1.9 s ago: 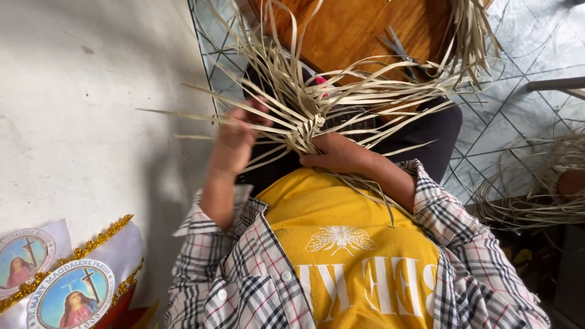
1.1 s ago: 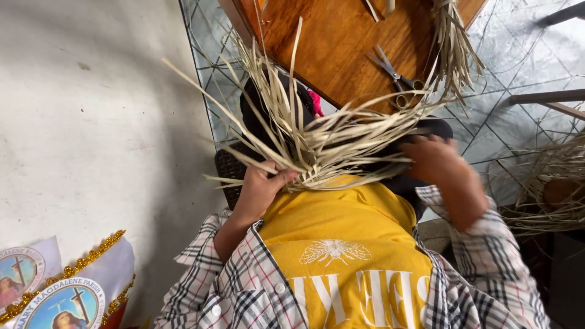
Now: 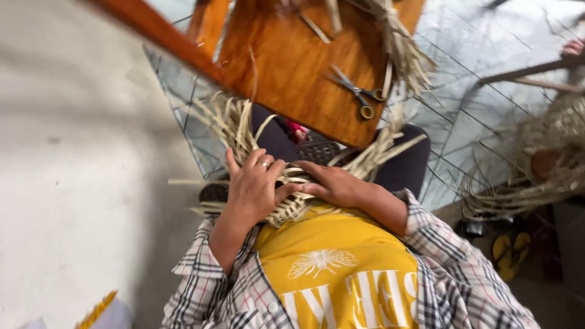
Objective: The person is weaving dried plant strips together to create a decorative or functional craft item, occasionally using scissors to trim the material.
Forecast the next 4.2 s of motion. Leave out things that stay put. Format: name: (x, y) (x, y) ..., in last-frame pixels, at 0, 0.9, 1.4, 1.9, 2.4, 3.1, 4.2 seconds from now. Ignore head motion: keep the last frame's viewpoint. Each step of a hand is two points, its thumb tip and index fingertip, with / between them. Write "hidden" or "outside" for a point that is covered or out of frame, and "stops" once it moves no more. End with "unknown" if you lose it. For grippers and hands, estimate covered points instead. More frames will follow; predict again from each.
partly woven dried-strip piece: (291, 187) (298, 184) (286, 189) (273, 206) (267, 196) (290, 189) (283, 179)
left hand: (300, 187)/(280, 165) (103, 121)/(83, 120) (252, 241)/(230, 224) (192, 171)/(207, 143) (148, 117)/(130, 92) (162, 126)/(153, 105) (216, 123)/(181, 83)
right hand: (302, 188)/(296, 164) (331, 194)/(343, 187) (287, 129)/(277, 134) (262, 209)/(246, 186) (259, 173)/(247, 156) (247, 143)/(240, 140) (209, 59)/(221, 56)

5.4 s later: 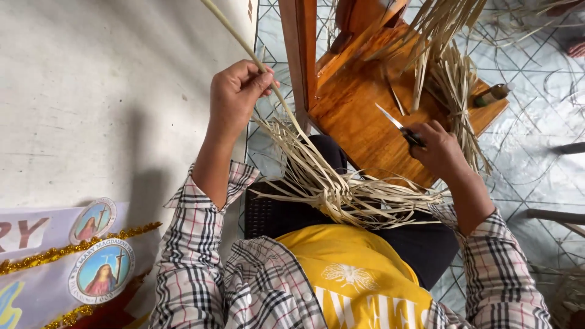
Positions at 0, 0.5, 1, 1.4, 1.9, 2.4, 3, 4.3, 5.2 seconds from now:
black and yellow scissors: (404, 131) (322, 117) (321, 115) (320, 114) (346, 109) (403, 137) (496, 204) (464, 253) (461, 208)
long single dried strip: (261, 69) (278, 64) (309, 68) (301, 71) (288, 76) (240, 85) (352, 96) (421, 180) (394, 175)
left hand: (273, 73)/(274, 73) (289, 82)/(287, 81) (305, 91)/(300, 90) (314, 94)/(306, 84) (297, 80)/(293, 83) (256, 134)/(254, 131) (321, 157)/(322, 152) (397, 173)/(389, 170) (375, 195)/(375, 204)
right hand: (411, 152)/(410, 129) (330, 143)/(326, 108) (336, 137)/(326, 107) (340, 135)/(323, 103) (361, 132)/(354, 105) (410, 155)/(412, 142) (484, 211)/(500, 190) (456, 253)/(471, 245) (449, 212)/(463, 205)

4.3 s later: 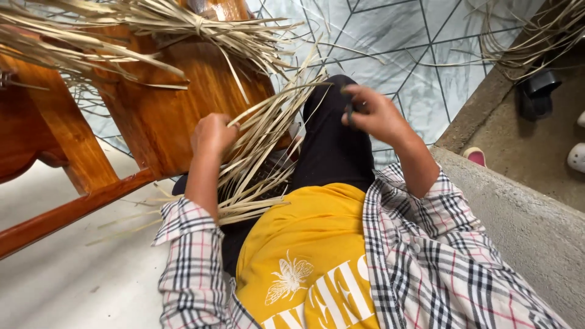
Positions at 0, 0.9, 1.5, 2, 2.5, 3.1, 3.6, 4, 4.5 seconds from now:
black and yellow scissors: (349, 108) (328, 53) (333, 29) (342, 8) outside (195, 147) (196, 162) (190, 174) (210, 145)
long single dried strip: (261, 102) (237, 134) (246, 133) (217, 58) (238, 75) (153, 47) (128, 64) (123, 57) (135, 62)
left hand: (236, 130)/(234, 132) (247, 165)/(256, 169) (247, 178)/(256, 179) (145, 98)/(160, 85) (233, 96)/(214, 116) (169, 81)/(159, 107) (157, 94)/(133, 132) (146, 95)/(140, 121) (155, 85)/(135, 118)
right hand: (341, 119)/(347, 92) (328, 69)/(328, 49) (331, 32)/(337, 16) unknown

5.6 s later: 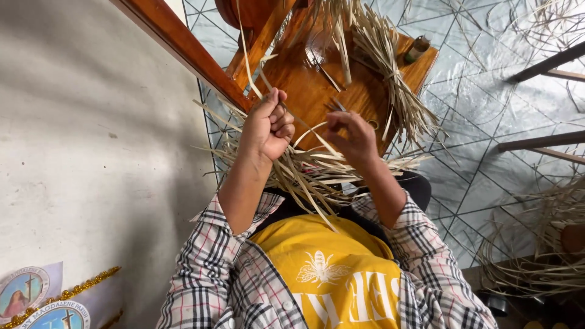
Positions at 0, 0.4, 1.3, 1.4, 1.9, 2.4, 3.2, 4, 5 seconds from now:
partly woven dried-strip piece: (302, 166) (302, 166) (288, 165) (296, 173) (277, 163) (277, 183) (271, 177) (266, 181) (263, 177)
long single dried strip: (261, 90) (375, 117) (271, 125) (297, 157) (275, 171) hidden hidden (225, 185) (246, 184)
left hand: (276, 90)/(285, 96) (253, 117)/(263, 125) (284, 155)/(278, 147) (297, 162)/(296, 137) (260, 160)/(267, 161) (245, 171)/(247, 167) (267, 183)/(273, 177) (260, 191)/(264, 186) (262, 187)/(252, 182)
right hand: (324, 133)/(328, 120) (478, 94)/(471, 90) (297, 164)/(296, 162) (302, 157)/(301, 155) (285, 173)/(289, 165) (278, 205)/(278, 203) (272, 202)/(271, 201) (267, 189)/(261, 183) (273, 180)/(270, 177)

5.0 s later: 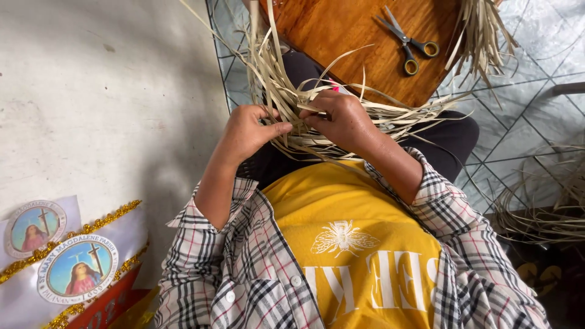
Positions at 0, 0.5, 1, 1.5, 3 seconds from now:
partly woven dried-strip piece: (294, 114) (292, 116) (292, 117) (292, 121) (289, 128)
long single dried strip: (274, 122) (286, 123) (288, 125) (286, 131) hidden
left hand: (294, 128)/(279, 120) (278, 126)/(274, 123) (282, 121)/(270, 131) (283, 137)/(276, 142) (285, 132)/(283, 138)
right hand: (306, 119)/(303, 115) (307, 115)/(304, 111) (306, 118)/(303, 114) (300, 123)/(306, 122) (292, 125)/(291, 126)

